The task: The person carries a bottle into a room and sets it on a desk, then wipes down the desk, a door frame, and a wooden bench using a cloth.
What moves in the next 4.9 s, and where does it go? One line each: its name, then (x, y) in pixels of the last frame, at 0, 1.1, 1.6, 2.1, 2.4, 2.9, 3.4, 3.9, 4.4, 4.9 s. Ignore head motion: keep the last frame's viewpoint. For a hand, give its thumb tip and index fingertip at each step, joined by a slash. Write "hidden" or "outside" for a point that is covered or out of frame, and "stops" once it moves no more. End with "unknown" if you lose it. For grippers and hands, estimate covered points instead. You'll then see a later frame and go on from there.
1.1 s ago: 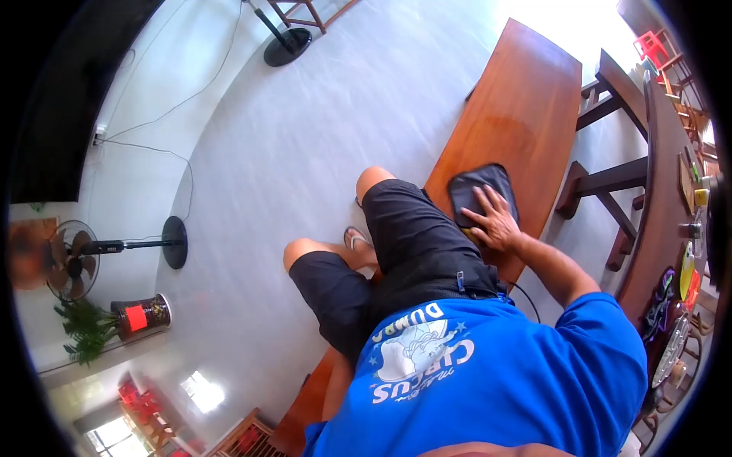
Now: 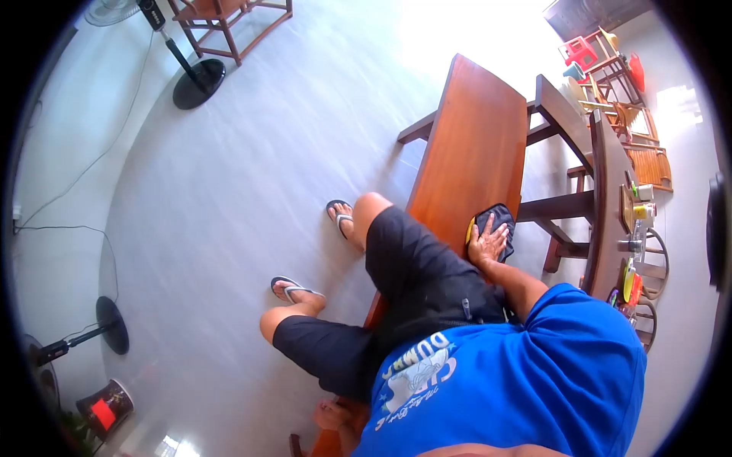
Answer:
dark grey and yellow cloth: (493, 232) (463, 79) (494, 84) (516, 125) (510, 192) (489, 197) (498, 105) (470, 177) (514, 131) (481, 81)
left hand: (334, 399)/(320, 403) (297, 299)/(266, 301) (296, 297)/(265, 299) (296, 286)/(266, 287) (294, 288)/(265, 292) (287, 302)/(259, 306) (288, 308)/(260, 316) (296, 290)/(266, 293) (291, 300)/(262, 307) (293, 294)/(265, 302)
right hand: (472, 229)/(493, 215) (444, 80)/(444, 73) (479, 73)/(490, 69) (510, 122)/(527, 127) (503, 194)/(522, 192) (474, 211)/(480, 187) (481, 95)/(492, 88) (466, 205)/(459, 180) (508, 132)/(521, 124) (463, 76)/(471, 66)

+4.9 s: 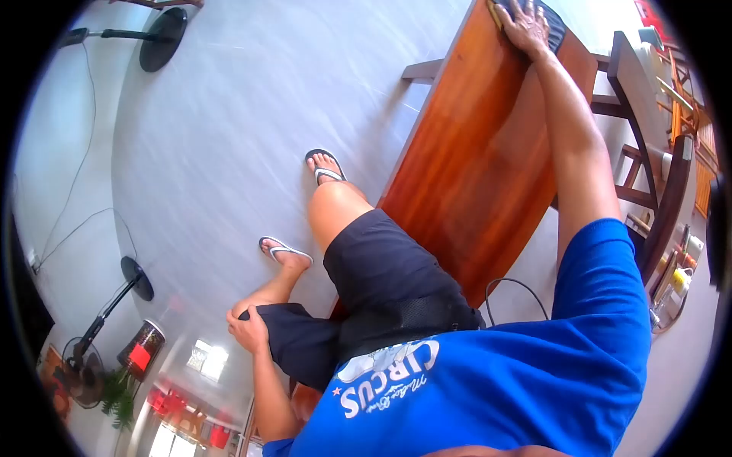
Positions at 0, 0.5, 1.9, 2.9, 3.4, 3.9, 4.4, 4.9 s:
dark grey and yellow cloth: (528, 22) (408, 150) (565, 150) (455, 176) (422, 202) (504, 133) (453, 122) (456, 131)
left hand: (249, 305)/(228, 310) (250, 309)/(229, 313) (250, 300)/(227, 300) (254, 326)/(231, 324) (318, 360)/(280, 354) (342, 392)/(340, 385) (335, 404)/(344, 396) (340, 399)/(338, 391)
right hand: (498, 9)/outside (394, 203)/(394, 184) (563, 148)/(562, 162) (416, 181)/(428, 150) (404, 226)/(389, 203) (484, 134)/(490, 104) (420, 132)/(420, 100) (424, 142)/(420, 109)

